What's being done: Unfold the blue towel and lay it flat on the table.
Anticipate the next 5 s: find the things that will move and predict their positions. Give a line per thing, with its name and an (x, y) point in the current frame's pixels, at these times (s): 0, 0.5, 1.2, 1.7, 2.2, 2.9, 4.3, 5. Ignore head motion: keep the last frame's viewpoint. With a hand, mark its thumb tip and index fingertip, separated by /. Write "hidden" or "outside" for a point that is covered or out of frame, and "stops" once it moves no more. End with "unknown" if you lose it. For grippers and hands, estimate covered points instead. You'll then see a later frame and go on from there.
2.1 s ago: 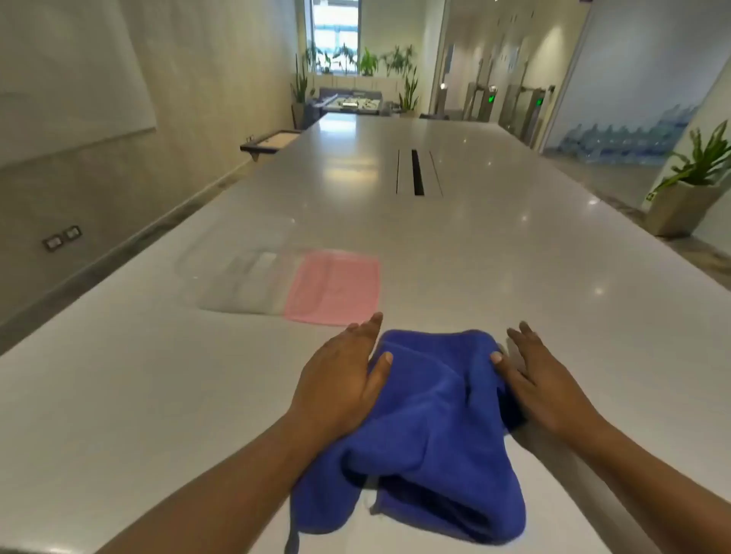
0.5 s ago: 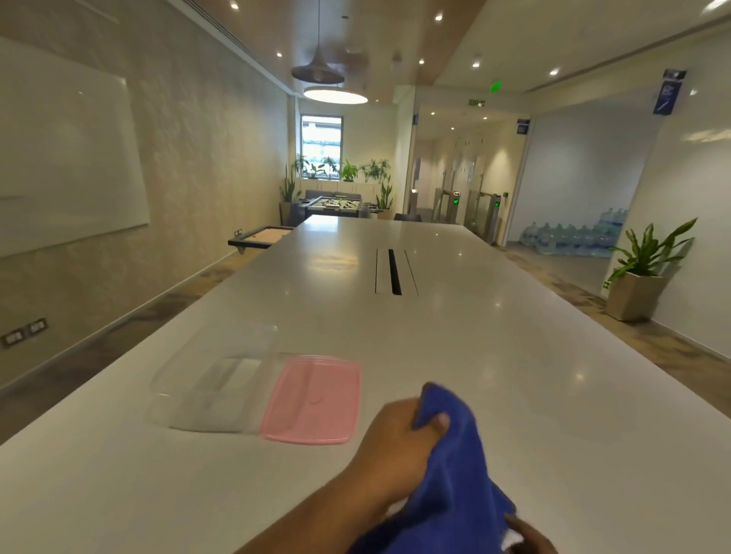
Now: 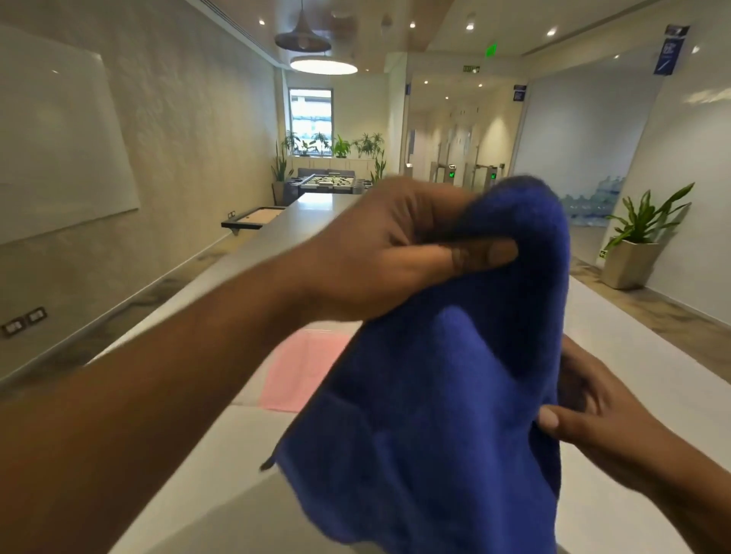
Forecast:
blue towel: (445, 388) (445, 353) (442, 231) (508, 255) (395, 421) (472, 475) (432, 388) (408, 517)
left hand: (491, 247)/(522, 224) (461, 164)/(499, 135) (308, 93)/(328, 88) (315, 77)/(332, 101) (308, 216)/(323, 220) (336, 407)/(348, 406) (335, 336)/(331, 328) outside/(366, 504)
right hand: (532, 401)/(506, 312) (347, 335)/(328, 306) (633, 159)/(611, 166) unknown

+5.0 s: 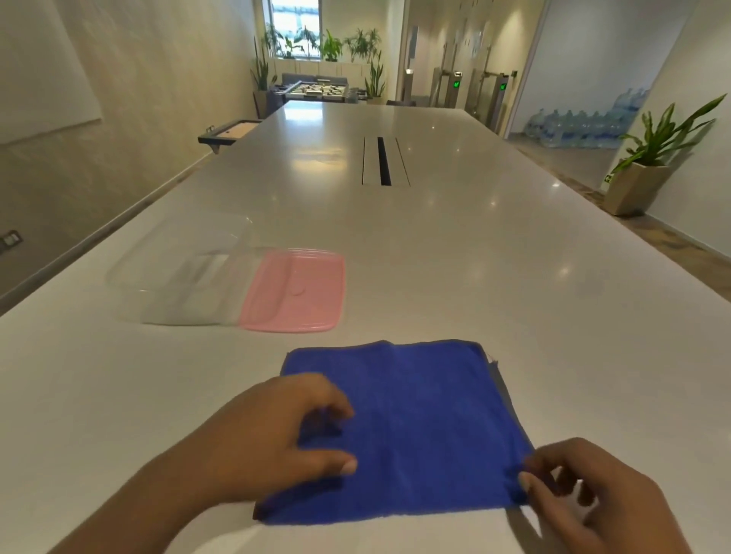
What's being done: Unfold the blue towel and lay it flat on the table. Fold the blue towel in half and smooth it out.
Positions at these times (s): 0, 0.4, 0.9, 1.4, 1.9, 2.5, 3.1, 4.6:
blue towel: (394, 432) (389, 433) (405, 432) (411, 428) (389, 429) (389, 429) (396, 435) (429, 347)
left hand: (354, 478)/(349, 422) (394, 374)/(387, 340) (394, 364)/(414, 338) (325, 358)/(323, 329) (322, 350)/(303, 324) (293, 350)/(297, 348) (417, 371)/(389, 350) (378, 328)/(374, 266)
right hand: (512, 501)/(524, 493) (474, 478)/(484, 476) (464, 364)/(466, 347) (481, 372)/(498, 338) (431, 426)/(449, 370) (421, 432)/(437, 373) (426, 449)/(426, 390) (490, 346)/(507, 297)

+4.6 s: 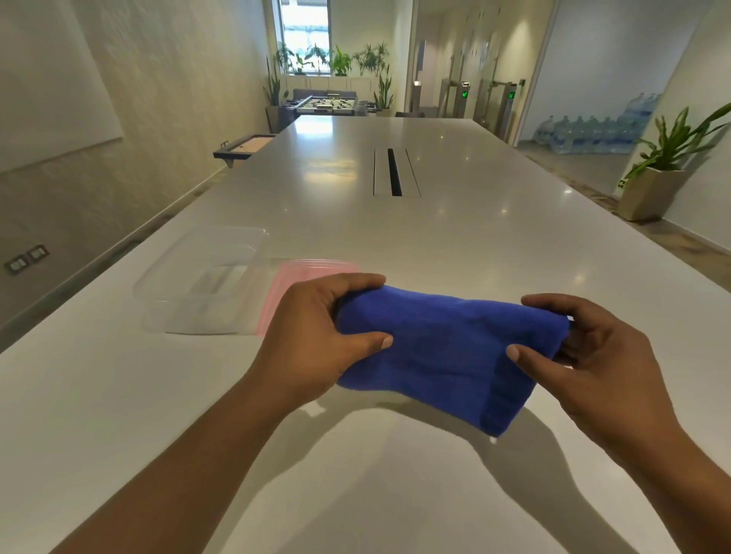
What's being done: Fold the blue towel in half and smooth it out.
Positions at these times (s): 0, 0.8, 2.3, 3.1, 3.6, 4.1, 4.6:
blue towel: (445, 354) (429, 357) (416, 410) (431, 400) (411, 418) (402, 421) (401, 428)
left hand: (395, 337)/(390, 276) (357, 310)/(353, 310) (399, 484)/(393, 442) (365, 365)/(372, 355) (318, 434)/(361, 433) (451, 480)/(421, 407) (395, 378)/(368, 373)
right hand: (505, 353)/(522, 306) (518, 334)/(508, 327) (512, 452)/(489, 428) (521, 344)/(517, 334) (502, 463)/(499, 453) (428, 421)/(435, 363) (438, 394)/(453, 352)

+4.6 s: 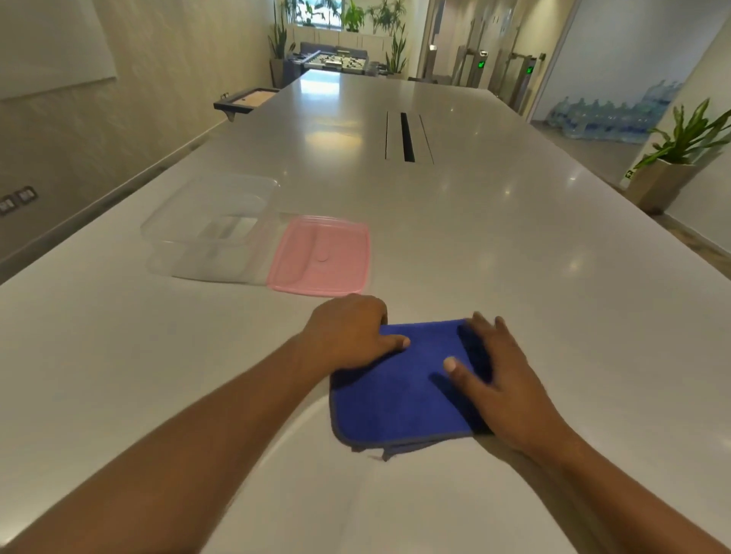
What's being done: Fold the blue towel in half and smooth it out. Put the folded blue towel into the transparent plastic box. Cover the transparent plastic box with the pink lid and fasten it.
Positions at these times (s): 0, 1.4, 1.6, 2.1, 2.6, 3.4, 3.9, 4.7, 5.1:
blue towel: (409, 384) (86, 277) (145, 237) (207, 211) (218, 231) (232, 235) (231, 237) (226, 230) (226, 230)
left hand: (406, 336)/(377, 331) outside/(82, 227) (64, 178)/(119, 201) (162, 185)/(156, 185) (123, 218)/(154, 238) (133, 227)/(157, 240) (133, 227)/(158, 238) (273, 317)/(268, 280) (295, 315)/(285, 264)
right hand: (450, 352)/(465, 316) (105, 257)/(137, 237) (172, 214)/(209, 155) (231, 189)/(248, 167) (191, 222)/(227, 221) (203, 264)/(214, 211) (202, 261)/(221, 213) (307, 281)/(316, 271) (332, 285)/(328, 286)

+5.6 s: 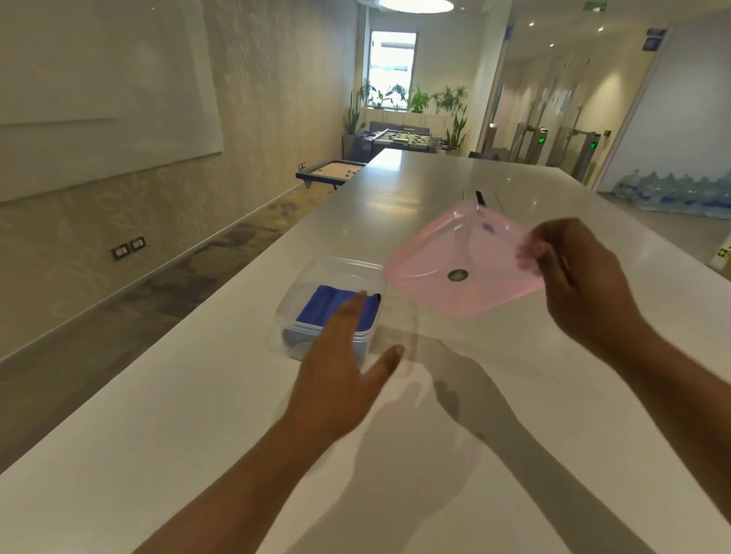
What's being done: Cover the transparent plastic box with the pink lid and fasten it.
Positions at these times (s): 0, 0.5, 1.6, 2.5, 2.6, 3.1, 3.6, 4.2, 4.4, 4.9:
pink plastic lid: (466, 262) (359, 286) (309, 281) (310, 283) (310, 283) (312, 284) (293, 274) stops
left hand: (403, 346)/(367, 289) (318, 328)/(308, 299) (286, 316)/(276, 294) (288, 321)/(277, 298) (289, 322)/(278, 297) (291, 329)/(285, 301) stops
right hand: (534, 243)/(524, 243) (430, 221)/(418, 219) (361, 251)/(351, 252) (358, 253)/(355, 255) (359, 253)/(357, 257) (360, 258)/(358, 264) (302, 299)/(322, 272) (294, 299)/(314, 276) (302, 303)/(315, 283) (321, 337)/(330, 300)

